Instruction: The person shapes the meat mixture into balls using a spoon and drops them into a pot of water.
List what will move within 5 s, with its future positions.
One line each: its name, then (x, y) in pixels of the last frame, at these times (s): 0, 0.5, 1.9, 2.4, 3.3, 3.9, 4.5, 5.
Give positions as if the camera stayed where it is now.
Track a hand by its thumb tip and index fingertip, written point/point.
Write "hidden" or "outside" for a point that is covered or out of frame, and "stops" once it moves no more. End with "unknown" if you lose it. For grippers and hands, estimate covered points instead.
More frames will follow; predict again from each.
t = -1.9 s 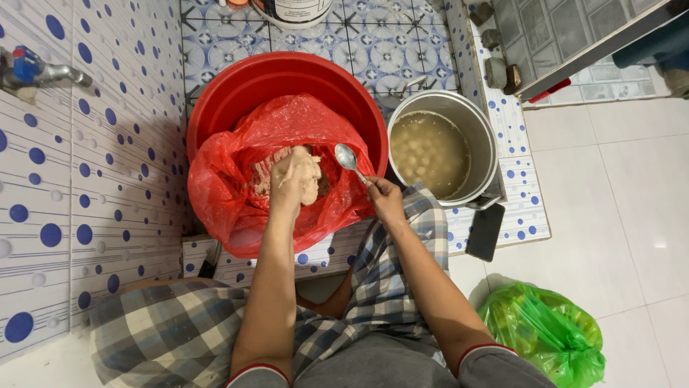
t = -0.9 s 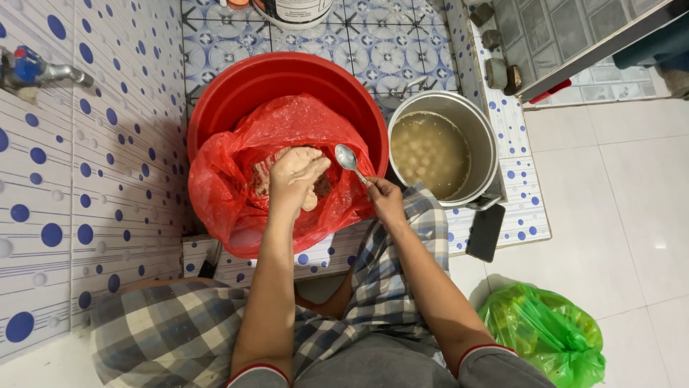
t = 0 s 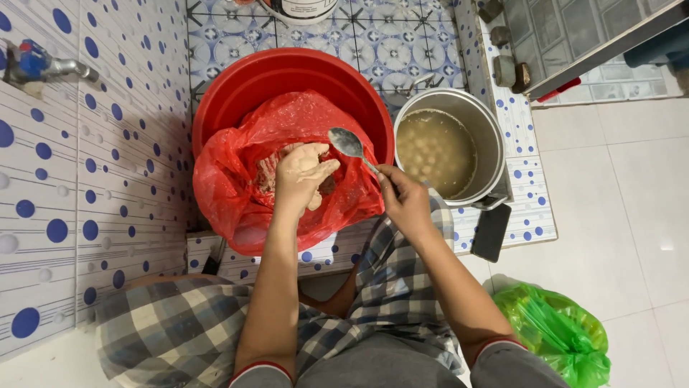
metal spoon: (358, 154) (329, 164) (434, 146) (348, 211) (372, 172) (370, 165) stops
handful of meat mixture: (307, 168) (307, 180) (302, 174) (316, 179) (280, 171) (316, 173) (322, 177) (322, 173)
left hand: (337, 162)/(323, 150) (327, 171)/(320, 171) (322, 164)/(313, 176) (307, 146)/(309, 161) (293, 157)/(284, 155) (327, 158)/(330, 164) (348, 171)/(332, 173) (346, 175)/(336, 168)
right hand: (382, 178)/(375, 170) (361, 185)/(352, 177) (446, 161)/(441, 157) (374, 217)/(367, 213) (388, 187)/(384, 183) (382, 181)/(378, 176) stops

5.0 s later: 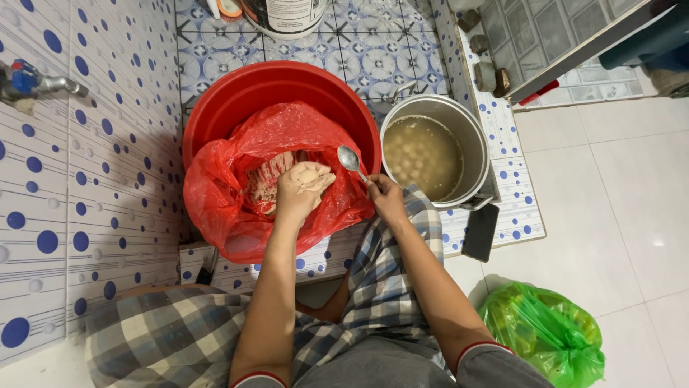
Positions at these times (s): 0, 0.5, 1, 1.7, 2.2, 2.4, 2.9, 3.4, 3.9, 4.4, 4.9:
metal spoon: (356, 169) (356, 169) (357, 168) (349, 161) (326, 177) (329, 183) (389, 160) (416, 155) (351, 201) (358, 202) (357, 186)
handful of meat mixture: (309, 177) (309, 178) (308, 182) (308, 174) (307, 188) (305, 189) (305, 184) (304, 184) (312, 183) (325, 177) (283, 186)
meatball: hidden hidden hidden hidden (305, 174) (312, 178) (377, 154) hidden hidden hidden hidden
left hand: (332, 177)/(322, 171) (321, 167)/(322, 170) (325, 177)/(318, 180) (337, 175)/(324, 161) (321, 179)/(318, 182) (318, 184)/(319, 181) (318, 185)/(316, 186) (317, 181)/(314, 186) (325, 172)/(317, 175) (353, 181)/(345, 180) (273, 163)/(272, 168)
right hand: (368, 184)/(364, 179) (369, 183)/(364, 180) (368, 183)/(364, 179) (370, 181)/(364, 173) (351, 193)/(344, 187) (351, 198)/(343, 191) (406, 177)/(402, 175) (426, 166)/(422, 162) (378, 212)/(369, 206) (378, 205)/(374, 207) (380, 198)/(375, 197)

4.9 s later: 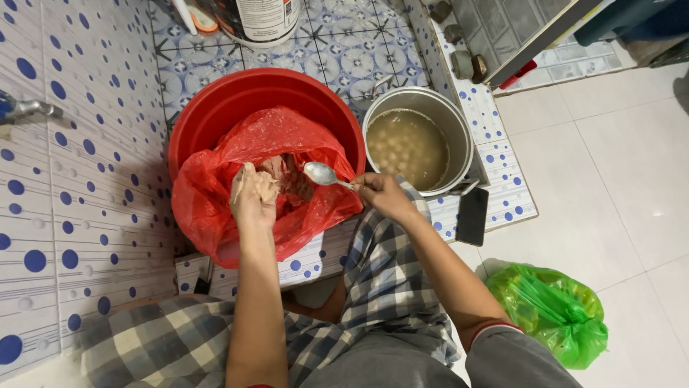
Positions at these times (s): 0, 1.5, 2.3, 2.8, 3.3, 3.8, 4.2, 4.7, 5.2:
metal spoon: (333, 179) (332, 174) (333, 174) (333, 174) (335, 170) (308, 169) (306, 186) (340, 173) (425, 162)
handful of meat mixture: (259, 186) (287, 184) (284, 185) (289, 183) (289, 181) (289, 188) stops
meatball: hidden hidden hidden hidden hidden (287, 178) (288, 182) (327, 168) hidden
left hand: (247, 165)/(248, 170) (308, 175)/(302, 178) (311, 175)/(300, 181) (312, 181)/(302, 179) (298, 166)/(300, 176) (314, 182)/(306, 182) (307, 189)/(302, 183) (301, 193)/(299, 192) (305, 192)/(300, 195)
right hand: (356, 189)/(351, 189) (348, 186)/(343, 184) (347, 186)/(343, 185) (347, 186)/(343, 185) (353, 183)/(348, 179) (337, 187)/(329, 181) (331, 199)/(321, 193) (364, 186)/(359, 184) (436, 172)/(434, 168)

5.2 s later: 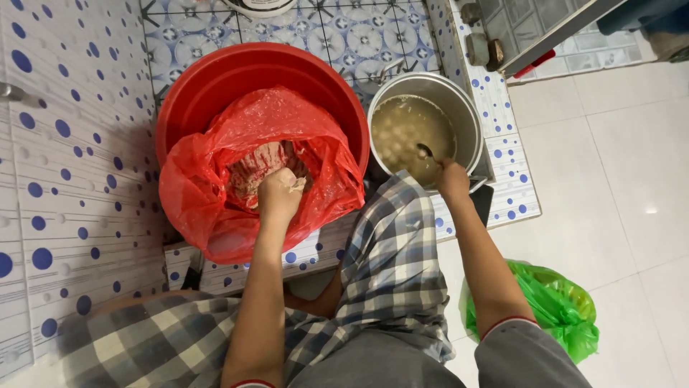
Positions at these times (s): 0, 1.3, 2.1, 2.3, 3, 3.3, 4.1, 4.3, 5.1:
metal spoon: (430, 155) (315, 202) (307, 203) (307, 204) (316, 185) (333, 176) (306, 196) (303, 198) (327, 186)
left hand: (303, 183)/(297, 186) (274, 156)/(267, 174) (276, 151)/(267, 162) (276, 151)/(279, 161) (269, 147)/(287, 163) (264, 148)/(273, 173) (259, 151)/(268, 172) (256, 152)/(266, 171) (276, 153)/(289, 160)
right hand: (440, 167)/(438, 162) (330, 219)/(320, 213) (326, 232)/(315, 214) (326, 234)/(316, 215) (348, 203)/(333, 193) (349, 198)/(340, 184) (327, 220)/(315, 205) (327, 222)/(314, 207) (358, 202)/(343, 192)

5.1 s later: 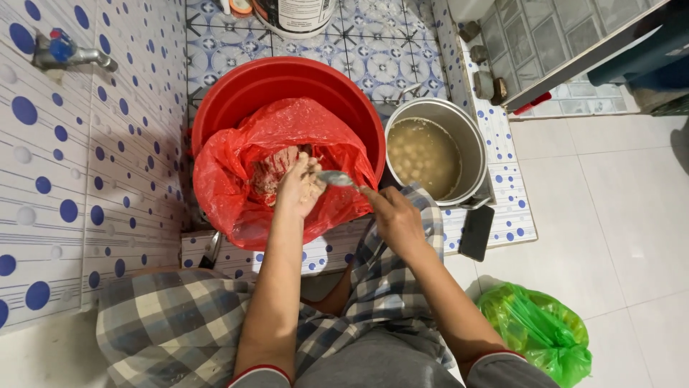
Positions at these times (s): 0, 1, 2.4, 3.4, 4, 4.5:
metal spoon: (348, 183) (332, 185) (362, 165) stops
left hand: (300, 152)/(311, 159) (293, 161)/(304, 164) (331, 167)/(320, 164) (327, 171)/(316, 171) (335, 164)/(325, 156) (336, 171)/(321, 172)
right hand: (376, 201)/(363, 191) (360, 199)/(346, 188) (375, 181)/(371, 174) stops

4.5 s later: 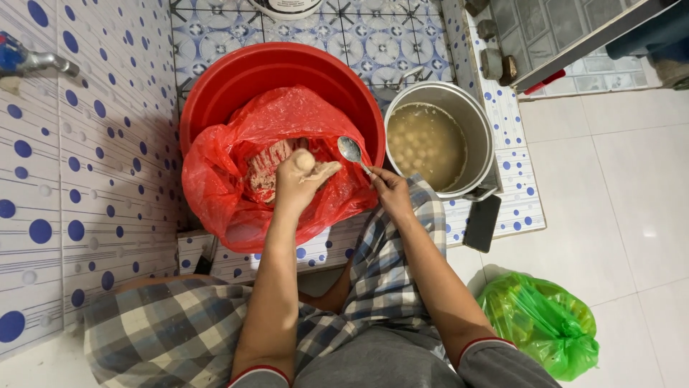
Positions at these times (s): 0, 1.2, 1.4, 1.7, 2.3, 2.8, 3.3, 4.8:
metal spoon: (358, 161) (361, 153) (349, 153) (332, 160) (335, 180) (435, 153) (428, 133) (360, 179)
handful of meat mixture: (305, 170) (311, 163) (312, 167) (308, 177) (304, 181) (304, 176) (303, 175) (322, 178)
meatball: hidden hidden (310, 163) (308, 165) (321, 173) (426, 147) hidden hidden
left hand: (332, 166)/(317, 168) (333, 162)/(328, 152) (338, 169)/(326, 157) (332, 168)/(328, 170) (317, 175)/(317, 177) (320, 176)/(314, 180) (324, 171)/(315, 181) (281, 159)/(322, 150)
right hand: (373, 176)/(367, 169) (378, 173)/(371, 164) (373, 174)/(363, 163) (362, 181)/(348, 169) (360, 191)/(353, 184) (442, 166)/(438, 160) (440, 153)/(436, 146) (383, 207)/(371, 191)

